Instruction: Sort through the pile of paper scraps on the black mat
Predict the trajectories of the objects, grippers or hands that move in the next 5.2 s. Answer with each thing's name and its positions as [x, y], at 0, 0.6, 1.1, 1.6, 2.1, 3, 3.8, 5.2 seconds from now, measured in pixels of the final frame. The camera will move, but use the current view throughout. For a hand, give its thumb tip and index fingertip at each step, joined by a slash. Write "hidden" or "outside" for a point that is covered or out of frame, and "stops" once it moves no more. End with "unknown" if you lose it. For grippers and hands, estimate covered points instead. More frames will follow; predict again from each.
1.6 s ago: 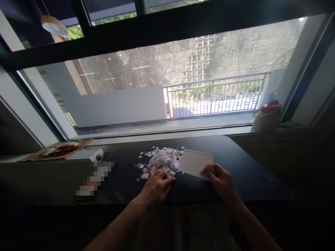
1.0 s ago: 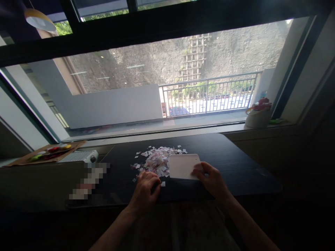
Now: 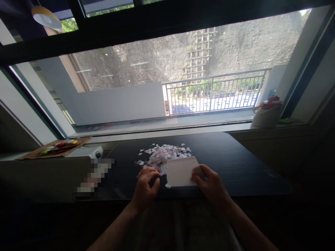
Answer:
white plastic scraper card: [182, 172] [200, 170] [203, 174] [206, 174] [195, 164] [188, 163] [187, 164] [194, 164]
small white paper scrap: [168, 186] [186, 187] [193, 195] [196, 198] hidden hidden hidden hidden
small white paper scrap: hidden [172, 176] [172, 176] [172, 176] [172, 176] [172, 176] [172, 176] [183, 178]
left hand: [158, 178]/[161, 178] [161, 181]/[165, 181] [163, 183]/[168, 175] [163, 183]/[168, 175] [167, 186]/[170, 178] [166, 185]/[170, 176] [166, 184]/[170, 175] [161, 181]/[166, 179]
right hand: [195, 174]/[196, 175] [210, 172]/[210, 172] [214, 173]/[212, 172] [218, 174]/[216, 173] [205, 167]/[205, 167] [197, 166]/[197, 167] [199, 166]/[198, 168] [205, 168]/[204, 168]

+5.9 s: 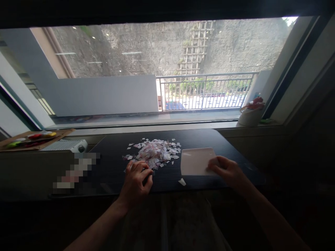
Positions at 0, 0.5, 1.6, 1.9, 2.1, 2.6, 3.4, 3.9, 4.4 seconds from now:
white plastic scraper card: [198, 162] [199, 174] [167, 165] [166, 161] [163, 165] [160, 173] [166, 174] [172, 171] [182, 158]
small white paper scrap: [182, 182] [180, 193] hidden hidden hidden hidden hidden hidden hidden
left hand: [150, 176]/[153, 174] [149, 176]/[153, 172] [131, 168]/[135, 165] stops
right hand: [207, 165]/[207, 166] [209, 176]/[210, 178] [175, 167]/[176, 168] [174, 165]/[175, 166] [171, 167]/[173, 168] [170, 172]/[171, 174] [176, 176]/[176, 178] [182, 171]/[183, 172] [189, 161]/[190, 163]

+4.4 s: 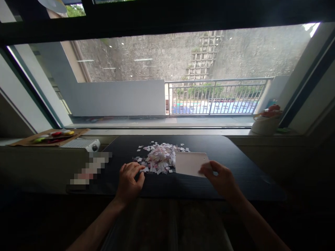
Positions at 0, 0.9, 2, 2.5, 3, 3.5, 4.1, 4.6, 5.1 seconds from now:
white plastic scraper card: [192, 165] [186, 167] [205, 172] [208, 181] [180, 171] [174, 183] [180, 172] [184, 166] [194, 168]
small yellowish paper scrap: hidden hidden [190, 188] [191, 198] hidden hidden hidden hidden hidden
left hand: [141, 172]/[145, 169] [143, 173]/[147, 169] [153, 187]/[158, 183] [152, 184]/[156, 177] [144, 177]/[148, 172] [139, 175]/[143, 170] [140, 176]/[144, 171] [140, 176]/[144, 172] [158, 180]/[164, 174]
right hand: [200, 168]/[200, 170] [196, 171]/[195, 173] [217, 176]/[217, 178] [221, 183]/[218, 184] [188, 175]/[189, 178] [184, 184]/[184, 186] [189, 175]/[188, 177] [195, 170]/[194, 173] [204, 173]/[204, 176]

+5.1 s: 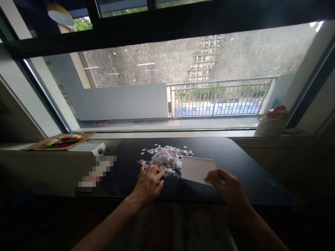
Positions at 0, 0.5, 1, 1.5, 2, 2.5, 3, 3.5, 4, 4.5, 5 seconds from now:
white plastic scraper card: [198, 170] [190, 165] [193, 166] [198, 176] [186, 184] [182, 187] [169, 173] [214, 175] [221, 183] [216, 182] [187, 168]
small square paper scrap: hidden hidden hidden [158, 181] [158, 181] [158, 181] [158, 183] [198, 191] [197, 198] hidden hidden
left hand: [163, 182]/[168, 176] [164, 179]/[169, 173] [162, 175]/[165, 170] [144, 168]/[145, 164] [145, 169]/[146, 164] [145, 170]/[146, 164] [144, 170]/[146, 165] [145, 170]/[146, 165] [147, 173]/[149, 168] [150, 177]/[154, 172] [149, 176]/[153, 173]
right hand: [208, 175]/[208, 178] [201, 171]/[201, 174] [203, 171]/[203, 174] [206, 182]/[205, 185] [198, 187]/[197, 191] [194, 190]/[193, 193] [183, 176]/[181, 178] [228, 180]/[230, 185] [234, 188]/[235, 192] [229, 185]/[229, 189] [196, 172]/[196, 176]

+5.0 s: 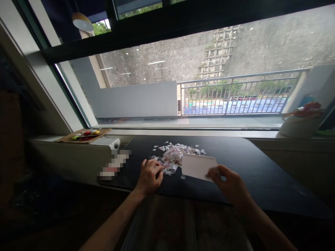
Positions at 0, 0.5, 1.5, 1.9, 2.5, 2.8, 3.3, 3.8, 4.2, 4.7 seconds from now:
white plastic scraper card: [199, 167] [189, 166] [201, 171] [194, 172] [202, 173] [194, 179] [187, 186] [201, 171] [197, 171] [194, 171]
right hand: [209, 172]/[208, 176] [199, 169]/[198, 171] [211, 176]/[210, 181] [206, 178]/[204, 179] [213, 180]/[212, 184] [205, 184]/[206, 188] [200, 190]/[202, 195] [212, 177]/[211, 181] [209, 179]/[209, 183] [203, 177]/[203, 181]

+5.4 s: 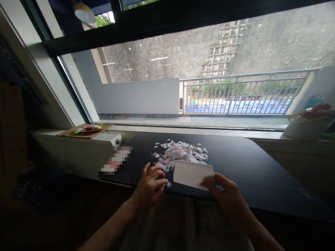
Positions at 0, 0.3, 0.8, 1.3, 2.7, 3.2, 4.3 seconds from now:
white plastic scraper card: [193, 175] [193, 177] [202, 172] [205, 174] [187, 180] [207, 167] [198, 168]
small translucent scrap: [169, 185] [168, 184] [169, 189] [169, 175] hidden hidden hidden
left hand: [162, 183]/[168, 182] [162, 185]/[168, 184] [165, 192]/[169, 188] [167, 174]/[166, 180] [154, 163]/[158, 160] stops
right hand: [204, 181]/[204, 185] [204, 182]/[205, 188] [211, 180]/[211, 183] [214, 181]/[213, 184] [198, 184]/[198, 189] [217, 172]/[216, 176] [208, 173]/[206, 176]

